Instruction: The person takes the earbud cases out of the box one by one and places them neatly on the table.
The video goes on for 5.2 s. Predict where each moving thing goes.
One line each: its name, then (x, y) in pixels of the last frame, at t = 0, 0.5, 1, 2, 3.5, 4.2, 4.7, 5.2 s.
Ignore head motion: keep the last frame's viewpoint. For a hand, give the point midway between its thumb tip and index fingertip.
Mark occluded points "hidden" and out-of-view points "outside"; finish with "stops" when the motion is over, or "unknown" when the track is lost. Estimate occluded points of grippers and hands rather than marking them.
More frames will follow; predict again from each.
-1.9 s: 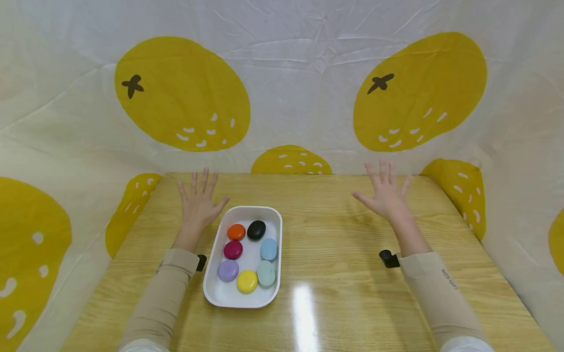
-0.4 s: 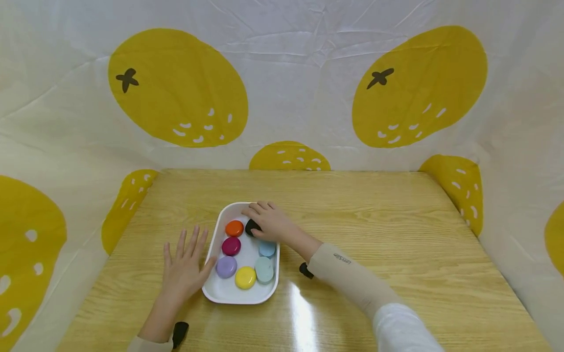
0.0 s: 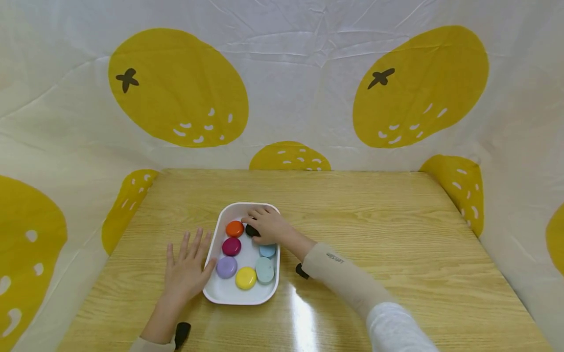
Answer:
black oval earbud case: (253, 228) (253, 229) (252, 214) (299, 207) stops
right hand: (244, 231) (246, 232) (246, 217) (294, 206) (257, 231) (260, 255) (261, 255) (255, 248)

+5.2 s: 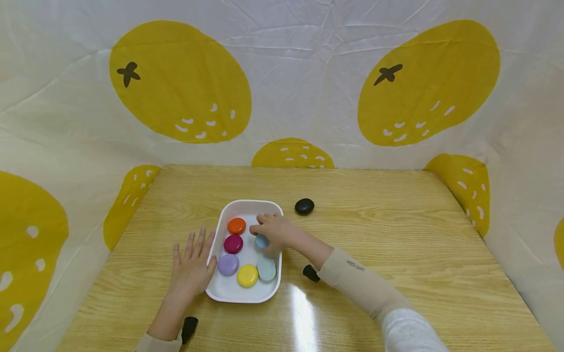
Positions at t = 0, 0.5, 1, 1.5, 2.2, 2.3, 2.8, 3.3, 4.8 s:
light blue earbud case: (264, 242) (279, 208) (320, 204) (326, 208) stops
yellow round earbud case: (248, 276) (248, 276) (248, 276) (248, 276) (248, 276) (248, 276) (248, 276) (248, 276) (260, 245)
right hand: (257, 246) (273, 212) (315, 204) (322, 207) (318, 200) (310, 199) (257, 236) (241, 281) (252, 250)

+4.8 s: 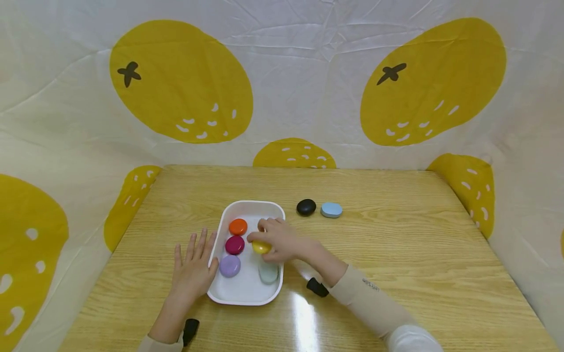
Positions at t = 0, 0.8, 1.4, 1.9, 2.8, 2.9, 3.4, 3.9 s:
yellow round earbud case: (262, 246) (346, 201) (354, 209) stops
right hand: (254, 251) (340, 200) (350, 210) (349, 208) (254, 228) (247, 234) (230, 252) (228, 254)

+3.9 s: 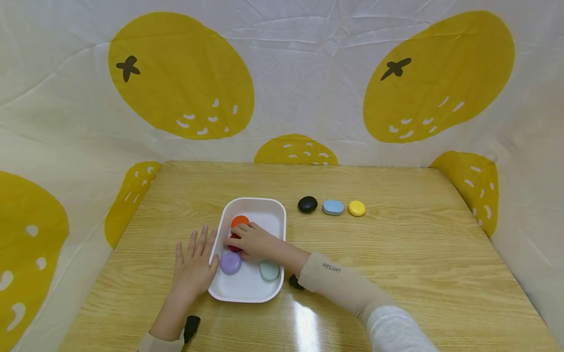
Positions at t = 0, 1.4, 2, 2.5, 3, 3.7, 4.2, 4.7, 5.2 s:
magenta round earbud case: (235, 242) (351, 197) (378, 208) stops
right hand: (229, 251) (347, 196) (377, 207) (374, 207) (355, 195) (262, 250) (257, 274) stops

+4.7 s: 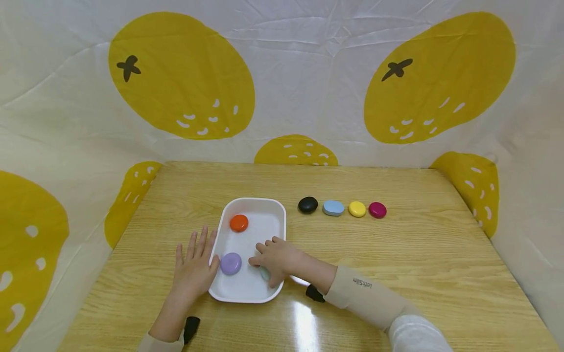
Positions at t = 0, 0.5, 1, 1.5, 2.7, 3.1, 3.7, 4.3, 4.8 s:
mint green earbud case: (266, 271) (266, 270) (279, 224) (309, 217) (305, 227) (307, 228) stops
right hand: (261, 279) (260, 278) (271, 225) (305, 213) (304, 221) (299, 216) (244, 251) (228, 266) (230, 262)

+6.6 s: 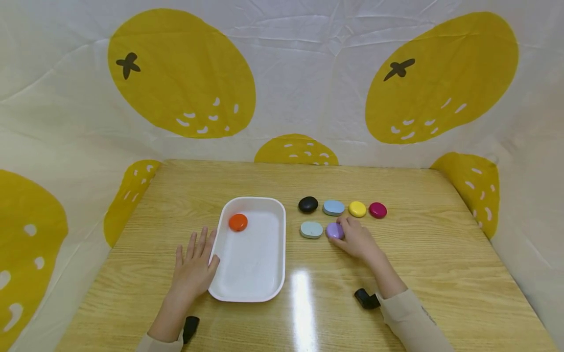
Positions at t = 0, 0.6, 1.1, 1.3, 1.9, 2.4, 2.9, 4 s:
orange round earbud case: (238, 222) (238, 222) (238, 222) (238, 222) (238, 222) (237, 223) (237, 223) (286, 200)
right hand: (335, 231) (334, 231) (318, 217) (304, 210) (251, 219) (236, 224) (232, 224) (282, 201)

